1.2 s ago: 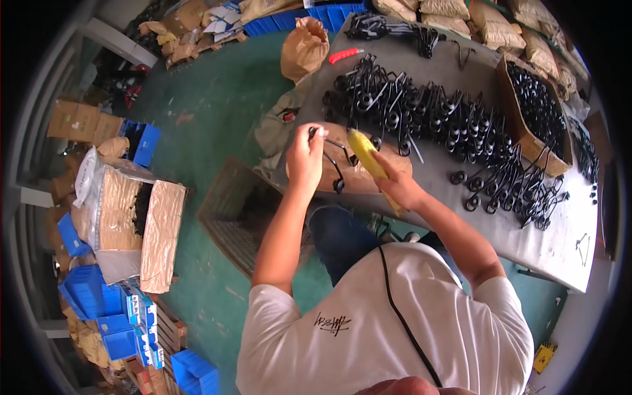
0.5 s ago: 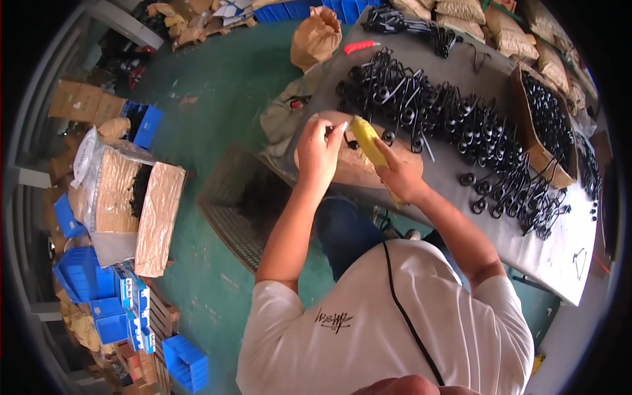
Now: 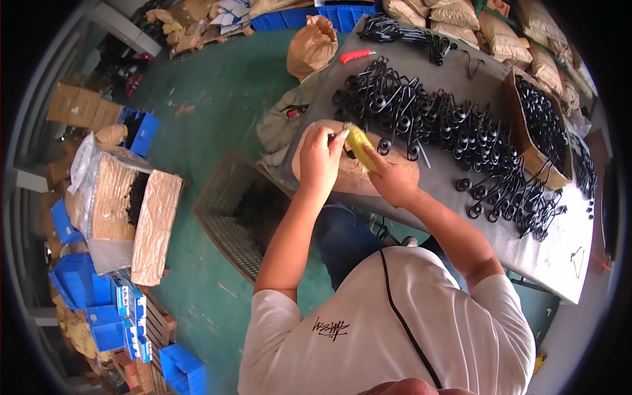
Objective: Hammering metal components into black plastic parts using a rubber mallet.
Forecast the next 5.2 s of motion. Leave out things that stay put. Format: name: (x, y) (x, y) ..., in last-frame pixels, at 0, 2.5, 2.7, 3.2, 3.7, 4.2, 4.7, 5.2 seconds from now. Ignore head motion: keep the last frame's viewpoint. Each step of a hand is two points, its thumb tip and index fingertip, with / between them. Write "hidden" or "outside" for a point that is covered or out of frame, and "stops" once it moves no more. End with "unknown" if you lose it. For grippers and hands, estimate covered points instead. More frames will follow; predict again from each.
yellow mallet: (362, 150) (344, 138) (353, 135) (346, 148) (367, 149) (377, 155) (371, 158) (386, 181)
black wire piece with rollers: hidden (319, 136) (321, 135) (316, 133) (264, 171) (247, 200) hidden hidden
black wire piece with rollers: (402, 130) (402, 130) (402, 130) (402, 130) (402, 130) (402, 130) (402, 130) (386, 134)
left hand: (344, 134)/(333, 137) (319, 119)/(316, 118) (321, 119)/(319, 116) (325, 128)/(315, 133) (222, 167)/(229, 159) (215, 203)/(220, 199) (327, 124)/(319, 112) (381, 112)/(377, 104)
right hand: (373, 175)/(366, 143) (361, 164)/(351, 133) (361, 158)/(356, 128) (358, 177)/(353, 148) (381, 173)/(375, 145) (389, 179)/(383, 151) (380, 186)/(376, 154) (396, 208)/(391, 177)

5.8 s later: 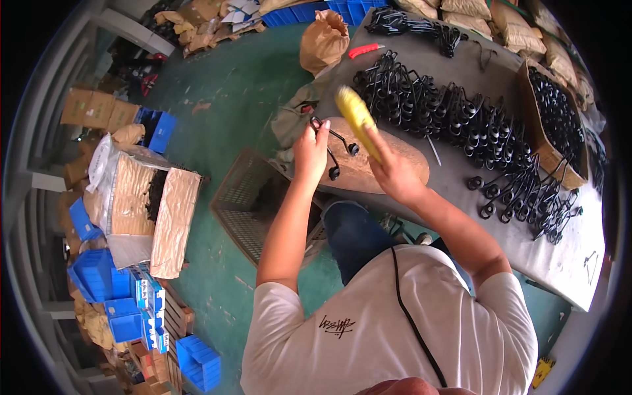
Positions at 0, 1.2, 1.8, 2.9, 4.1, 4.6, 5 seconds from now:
yellow mallet: (359, 123) (377, 151) (371, 155) (382, 150) (365, 113) (352, 132) (356, 147)
black wire piece with rollers: (333, 146) (249, 166) hidden hidden hidden hidden hidden
black wire piece with rollers: hidden hidden (371, 86) (327, 137) (328, 143) (330, 151) (328, 154)
left hand: (324, 123)/(324, 125) (259, 159)/(255, 164) (375, 78)/(362, 73) (317, 116)/(315, 115) (327, 134)/(314, 139) (335, 141)/(322, 147) (326, 148)/(316, 154)
right hand: (372, 163)/(368, 129) (391, 176)/(384, 147) (384, 183)/(378, 152) (394, 186)/(390, 151) (378, 163)/(380, 117) (367, 172)/(362, 136) (375, 175)/(367, 144)

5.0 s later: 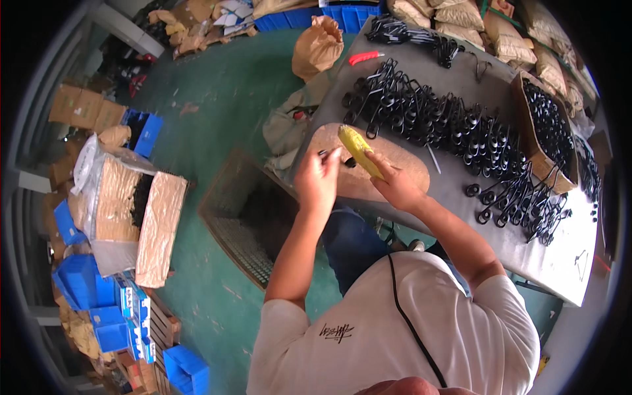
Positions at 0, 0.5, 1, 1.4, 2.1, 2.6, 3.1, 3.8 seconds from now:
yellow mallet: (360, 152) (380, 161) (377, 160) (394, 171) (372, 138) (364, 155) (360, 145) (385, 160)
black wire piece with rollers: hidden hidden (370, 105) (333, 131) (343, 141) (344, 142) (342, 149) hidden
left hand: (335, 152)/(324, 158) (321, 120)/(312, 113) (375, 106)/(358, 85) (331, 103)/(335, 107) (332, 121)/(332, 118) (348, 135)/(338, 138) (352, 142)/(339, 145) (311, 119)/(303, 113)
right hand: (379, 182)/(372, 150) (393, 191)/(388, 160) (391, 191)/(386, 161) (401, 197)/(398, 168) (375, 161)/(372, 133) (375, 181)/(369, 150) (374, 179)/(370, 145) (397, 189)/(392, 159)

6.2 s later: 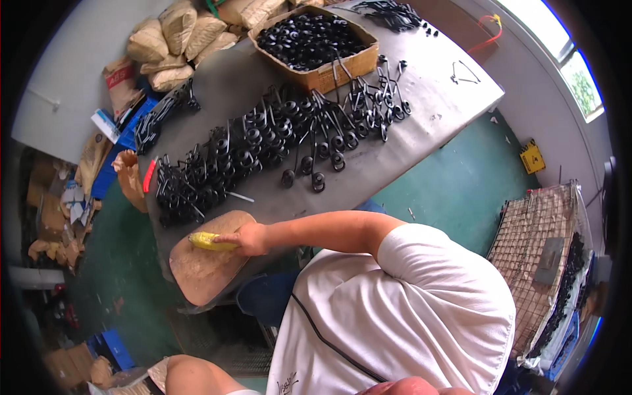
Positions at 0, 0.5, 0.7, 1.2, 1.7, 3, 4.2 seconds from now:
yellow mallet: (212, 241) (212, 244) (211, 244) (214, 245) (220, 242) (206, 226) (215, 239)
black wire piece with rollers: hidden hidden hidden hidden (168, 176) (183, 254) (193, 273)
right hand: (238, 253)/(214, 241) (241, 255)/(215, 241) (240, 255)/(216, 240) (243, 255)/(218, 240) (243, 252)/(218, 237) (244, 244)/(218, 221) (242, 251)/(219, 232)

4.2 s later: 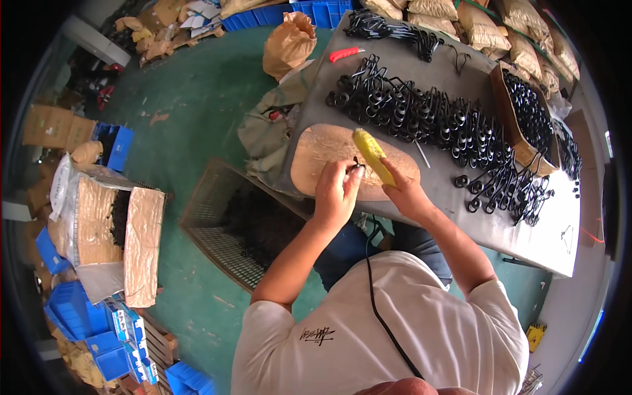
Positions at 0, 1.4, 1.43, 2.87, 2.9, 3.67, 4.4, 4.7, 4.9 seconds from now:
yellow mallet: (374, 158) (380, 164) (381, 164) (383, 114) (385, 110) (373, 154) (369, 161) (364, 156) (365, 157)
black wire piece with rollers: hidden (381, 72) (387, 68) (339, 148) (342, 148) (238, 188) hidden hidden hidden
black wire piece with rollers: hidden hidden hidden hidden hidden hidden (347, 86) (338, 76) (321, 104)
left hand: (362, 172)/(356, 167) (380, 71)/(366, 64) (389, 66)/(376, 61) (335, 137)/(327, 135) (340, 138)/(331, 136) (245, 183)/(240, 192) (370, 84)/(360, 72) (350, 82)/(339, 73) (322, 79)/(322, 81)
right hand: (386, 189)/(384, 157) (394, 192)/(387, 163) (395, 191)/(389, 162) (395, 162)/(395, 128) (397, 160)/(399, 124) (389, 181)/(382, 154) (378, 188)/(370, 157) stops

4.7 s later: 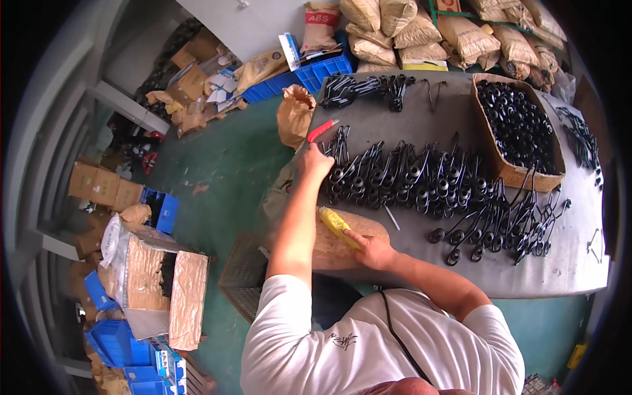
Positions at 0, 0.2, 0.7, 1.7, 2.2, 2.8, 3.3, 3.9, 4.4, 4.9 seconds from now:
yellow mallet: (339, 227) (338, 228) (323, 206) (328, 223) (336, 230) (334, 233) (341, 232) (319, 220) (308, 193) (324, 198)
black wire piece with rollers: (312, 155) (296, 188) (300, 229) (296, 229) (243, 254) hidden hidden hidden hidden hidden
black wire piece with rollers: hidden hidden hidden hidden hidden (328, 158) (286, 198) (300, 226) stops
left hand: (323, 158)/(313, 151) (291, 167)/(294, 167) (289, 216)/(290, 215) (295, 222)/(291, 225) (246, 250)/(242, 251) (330, 159)/(317, 145) (272, 181)/(280, 182) (289, 214)/(289, 211) (288, 213)/(284, 214) (293, 221)/(289, 220)
right hand: (357, 255)/(343, 229) (358, 253)/(345, 227) (346, 247)/(335, 216) (349, 249)/(336, 224) (360, 251)/(343, 231) (357, 256)/(339, 233) (360, 256)/(347, 232) (343, 246)/(327, 220) (335, 234)/(315, 210) (343, 232)/(335, 201)

